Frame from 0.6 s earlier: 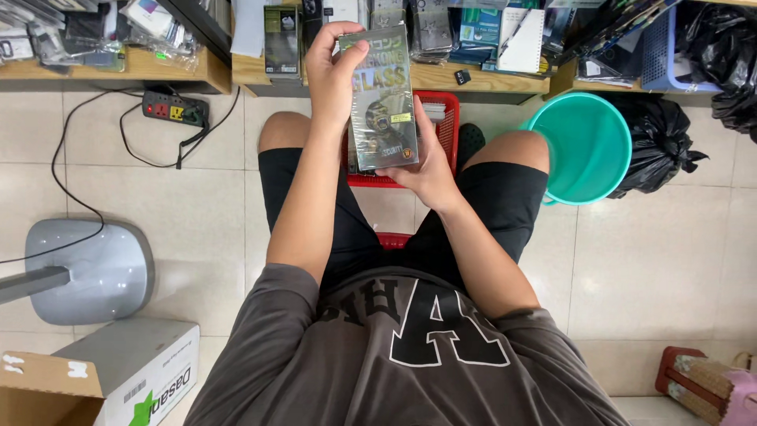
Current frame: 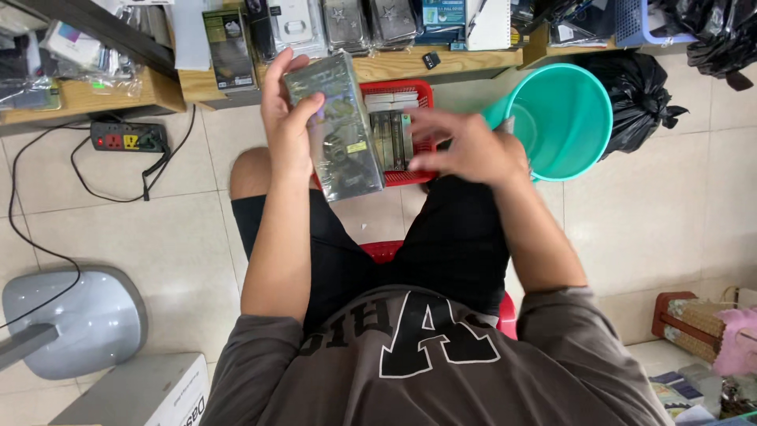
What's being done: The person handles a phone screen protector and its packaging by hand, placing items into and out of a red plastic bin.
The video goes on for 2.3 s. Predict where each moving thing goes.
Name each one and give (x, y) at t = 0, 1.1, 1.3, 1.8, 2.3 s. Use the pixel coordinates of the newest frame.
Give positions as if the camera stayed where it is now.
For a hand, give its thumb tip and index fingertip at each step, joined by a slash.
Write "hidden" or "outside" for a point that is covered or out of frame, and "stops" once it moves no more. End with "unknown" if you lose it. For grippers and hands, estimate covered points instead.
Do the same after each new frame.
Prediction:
holographic screen protector packs: (336, 128) (326, 117) (324, 126) (222, 131) (216, 92)
white spiral notebook: (488, 24) (500, 18) (509, 3) (414, 29) (413, 37)
left hand: (318, 98)/(290, 54) (301, 91)/(284, 65) (299, 99)/(282, 69) (173, 105)/(167, 94) (177, 77)/(187, 72)
right hand: (411, 159)/(409, 99) (510, 51)/(518, 54) (518, 49)/(532, 40) (435, 60)/(447, 38) (436, 65)/(446, 48)

